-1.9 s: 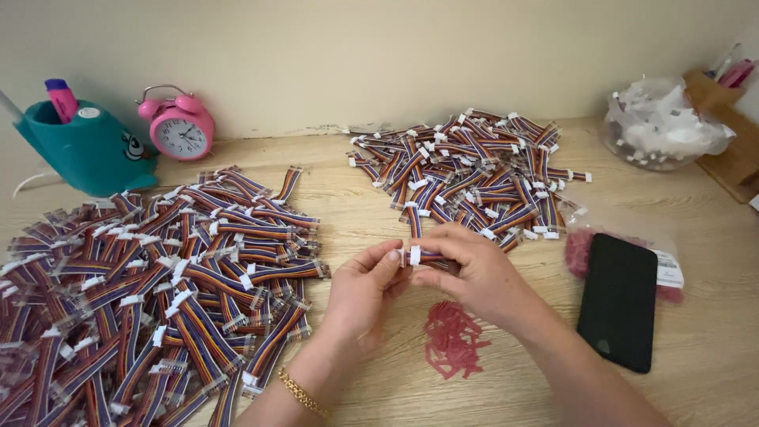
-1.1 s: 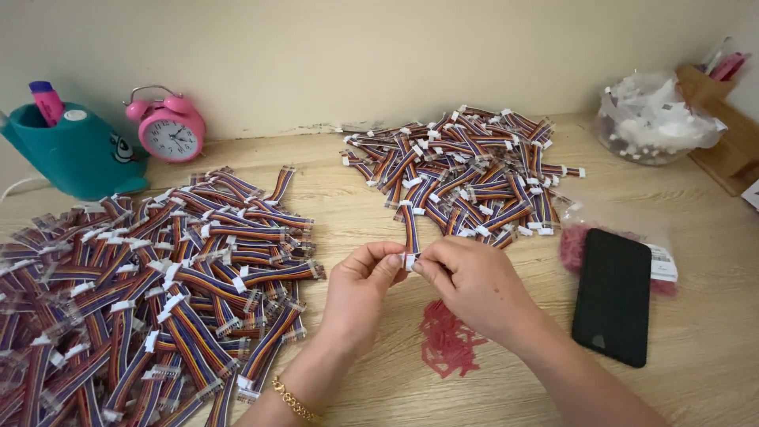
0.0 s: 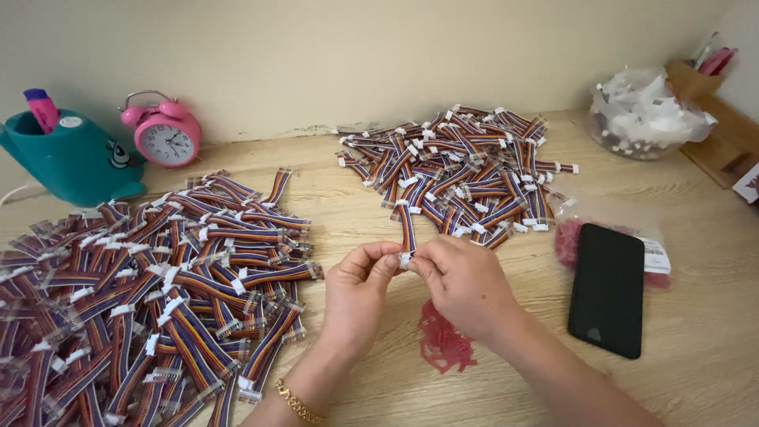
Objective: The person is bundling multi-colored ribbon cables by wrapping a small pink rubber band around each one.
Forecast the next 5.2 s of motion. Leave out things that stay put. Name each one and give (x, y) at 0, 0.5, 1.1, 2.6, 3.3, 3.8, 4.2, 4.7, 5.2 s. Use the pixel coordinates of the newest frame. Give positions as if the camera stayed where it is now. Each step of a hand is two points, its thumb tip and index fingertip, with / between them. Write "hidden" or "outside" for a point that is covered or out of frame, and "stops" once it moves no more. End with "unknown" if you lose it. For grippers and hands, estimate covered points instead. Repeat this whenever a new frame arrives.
striped ribbon cable with white connector: (400, 261) (242, 191) hidden hidden hidden hidden hidden hidden hidden
dark striped ribbon cable with white connector: (414, 262) (417, 230) (413, 233) (408, 244) (467, 249) (459, 268) (457, 252) (433, 233) (431, 241)
striped ribbon cable with white connector: (407, 227) (407, 227) (391, 226) (376, 254) (393, 233) (396, 238) (399, 239) (391, 245) (392, 245)
left hand: (398, 259)/(401, 249) (216, 187)/(216, 173) (361, 245)/(354, 207) (367, 248)/(368, 240) (363, 244)/(371, 238) (368, 247)/(375, 240) (371, 248)/(376, 240) (375, 250)/(382, 240) (378, 250)/(381, 241)
right hand: (413, 261)/(421, 268) (391, 248)/(420, 243) (405, 251)/(419, 248) (396, 262)/(409, 254) (457, 271)/(456, 259) (457, 282)/(463, 275) (454, 273)/(448, 263) (409, 246)/(408, 240) (406, 260)/(404, 242)

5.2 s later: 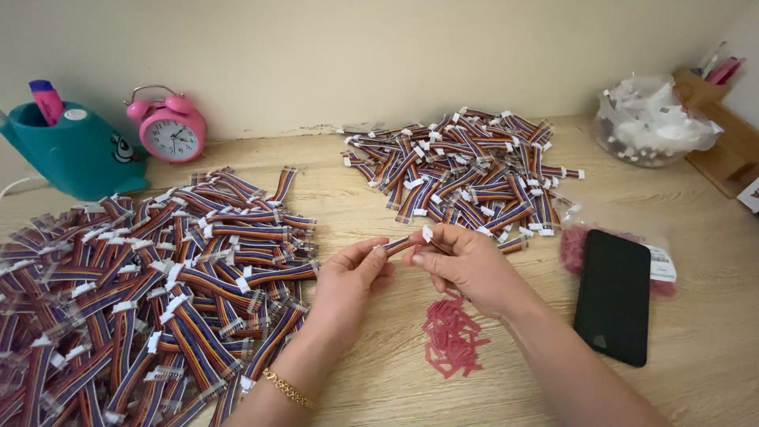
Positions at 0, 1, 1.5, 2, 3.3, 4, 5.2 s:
dark striped ribbon cable with white connector: (438, 242) (440, 244) (439, 268) (439, 267) (434, 265) (432, 270) (436, 251)
striped ribbon cable with white connector: (400, 246) (405, 260) (411, 264) (413, 263) (410, 260) (411, 265) (408, 255)
small pink band: (415, 240) hidden hidden (400, 265) (397, 260) (401, 265) hidden
left hand: (382, 251)/(386, 241) (387, 248)/(392, 251) (399, 259)/(402, 266) (390, 260)/(386, 239) (388, 255)/(382, 239) (394, 259)/(385, 241) (385, 256)/(388, 246)
right hand: (412, 261)/(410, 243) (422, 250)/(413, 227) (406, 272)/(395, 252) (410, 271)/(406, 253) (400, 272)/(395, 248) (411, 274)/(406, 258) (441, 250)/(416, 230)

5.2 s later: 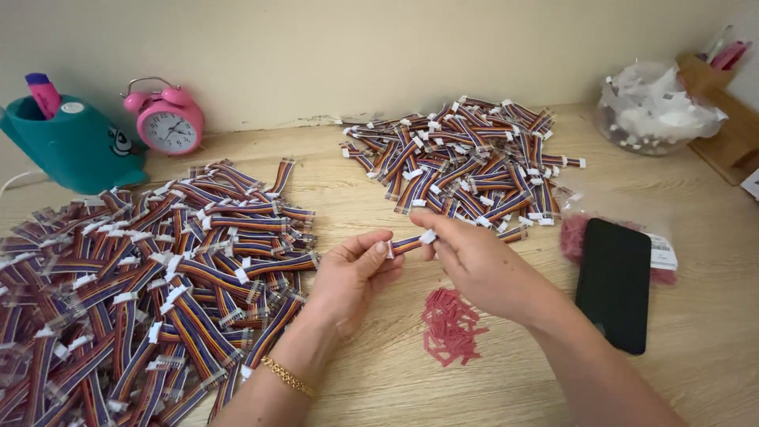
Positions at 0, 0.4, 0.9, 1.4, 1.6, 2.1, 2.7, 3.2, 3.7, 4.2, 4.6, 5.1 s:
dark striped ribbon cable with white connector: (435, 240) (422, 254) (418, 257) (475, 221) (486, 212) (481, 206) (437, 256) (437, 251) (464, 226) (463, 258) (455, 265) (441, 250)
striped ribbon cable with white connector: (408, 244) (406, 249) (403, 255) (305, 196) (261, 206) (276, 219) stops
striped ribbon cable with white connector: hidden hidden hidden hidden hidden hidden (379, 244) (389, 233) (433, 253) (412, 230) (414, 233) (404, 247)
left hand: (385, 246)/(388, 236) (393, 246)/(398, 236) (402, 252)/(404, 241) (278, 200)/(282, 182) (221, 187)/(227, 180) (392, 244)/(394, 226) (377, 233)/(392, 228) (406, 246)/(408, 247) (418, 268)/(425, 253) (381, 247)/(383, 231) (384, 249)/(384, 232) (390, 252)/(389, 237)
right hand: (440, 239)/(415, 219) (421, 258)/(419, 256) (418, 256)/(416, 258) (463, 237)/(464, 220) (479, 218)/(485, 226) (483, 214)/(490, 217) (419, 261)/(413, 226) (415, 264)/(418, 240) (432, 225)/(442, 238) (455, 272)/(467, 266) (449, 278)/(458, 273) (429, 265)/(422, 255)

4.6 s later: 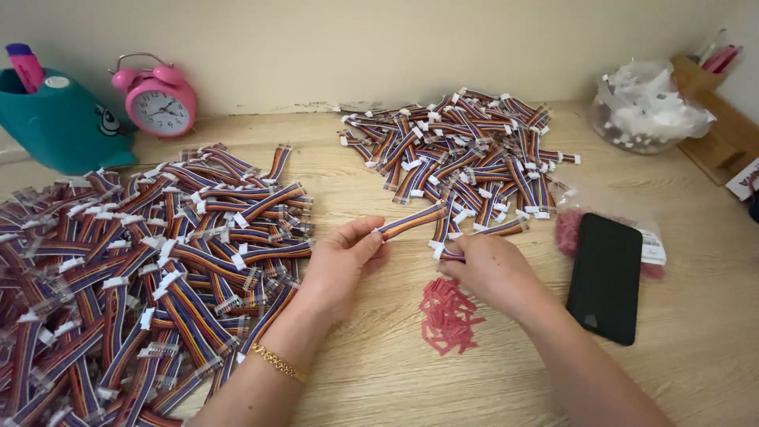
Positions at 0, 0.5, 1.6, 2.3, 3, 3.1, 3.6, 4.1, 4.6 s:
dark striped ribbon cable with white connector: (451, 255) (439, 239) (434, 238) (434, 236) (446, 235) (441, 244) (440, 253) (440, 245) (435, 245)
striped ribbon cable with white connector: (410, 222) (401, 235) (399, 239) (403, 245) (402, 243) (408, 248) (410, 256) (410, 249) (407, 249)
small pink band: hidden hidden (410, 226) (407, 227) hidden hidden hidden (410, 244) (408, 248)
left hand: (380, 237)/(381, 221) (387, 241)/(386, 225) (388, 235)/(388, 224) (393, 243)/(397, 231) (391, 232)/(396, 234) (396, 232)/(398, 236) (407, 239)/(410, 247) (400, 246)/(408, 238) (395, 246)/(392, 225)
right hand: (444, 267)/(453, 262) (427, 253)/(420, 243) (414, 254)/(410, 232) (413, 252)/(407, 225) (418, 246)/(419, 234) (412, 254)/(404, 224) (408, 261)/(400, 234) (417, 260)/(408, 235) (413, 261)/(409, 236)

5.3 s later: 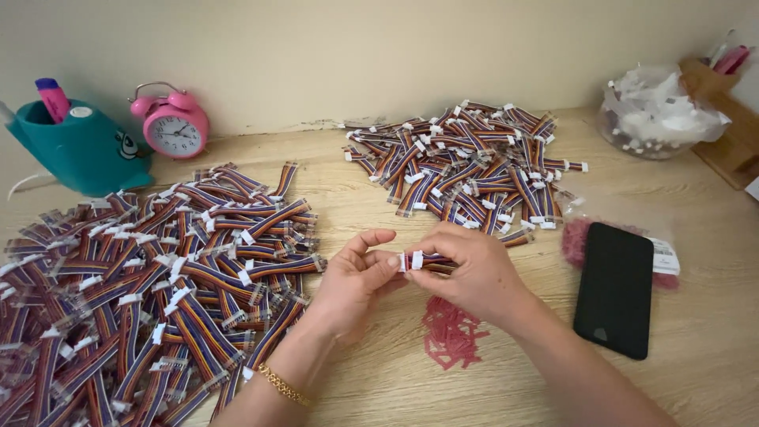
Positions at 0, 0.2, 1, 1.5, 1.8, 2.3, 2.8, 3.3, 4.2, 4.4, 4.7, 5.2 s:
dark striped ribbon cable with white connector: (434, 260) (433, 262) (432, 264) (432, 265) (430, 265) (414, 265) (423, 262) (425, 267) (412, 261) (445, 219) (438, 204) (445, 245)
striped ribbon cable with white connector: (408, 262) (405, 262) (406, 264) (405, 262) (402, 261) (402, 250) (398, 258) (401, 266) (395, 254) (368, 209) (259, 204) (321, 206)
left hand: (397, 259)/(391, 236) (396, 259)/(392, 238) (396, 261)/(392, 241) (397, 262)/(391, 238) (399, 260)/(396, 242) (384, 250)/(387, 236) (395, 259)/(401, 244) (399, 263)/(407, 251) (391, 254)/(395, 239) (339, 216)/(343, 200) (232, 196)/(228, 186) (394, 258)/(406, 237)
right hand: (410, 274)/(408, 256) (411, 273)/(408, 254) (412, 274)/(407, 260) (408, 274)/(405, 261) (408, 274)/(401, 254) (416, 258)/(408, 263) (415, 262)/(417, 265) (418, 265)/(418, 273) (410, 261)/(408, 264) (437, 246)/(432, 236) (434, 215)/(431, 204) (462, 254)/(442, 251)

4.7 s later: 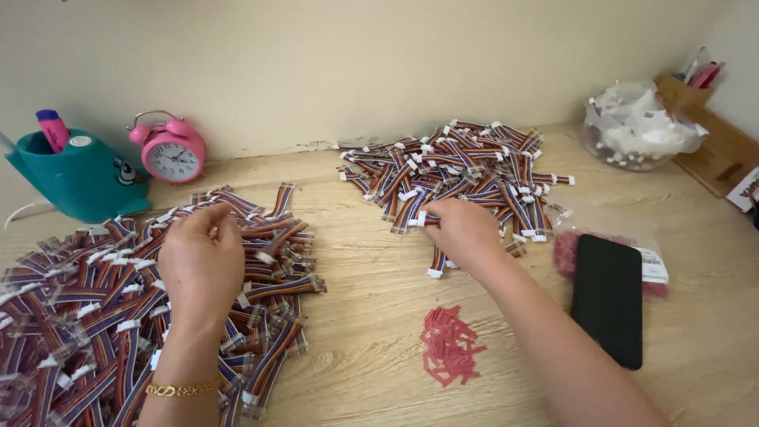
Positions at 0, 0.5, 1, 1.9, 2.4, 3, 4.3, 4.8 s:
dark striped ribbon cable with white connector: (431, 219) (439, 260) (444, 268) (446, 257) (467, 298) (462, 302) (464, 295) (470, 284)
striped ribbon cable with white connector: (255, 225) (316, 226) (319, 227) (292, 224) stops
striped ribbon cable with white connector: hidden (432, 225) (432, 225) (427, 236) (391, 236) (401, 244) (407, 249) (410, 251)
left hand: (228, 218)/(224, 209) (389, 274)/(400, 254) (381, 259)/(373, 238) (420, 254)/(410, 238) (356, 233)/(362, 232) (366, 243)/(373, 239) (378, 251)/(381, 245) (379, 253)/(383, 247)
right hand: (427, 231)/(424, 220) (455, 268)/(436, 266) (451, 277)/(437, 273) (425, 281)/(423, 265) (464, 313)/(456, 306) (463, 314)/(460, 308) (445, 308)/(445, 305) (451, 300)/(447, 289)

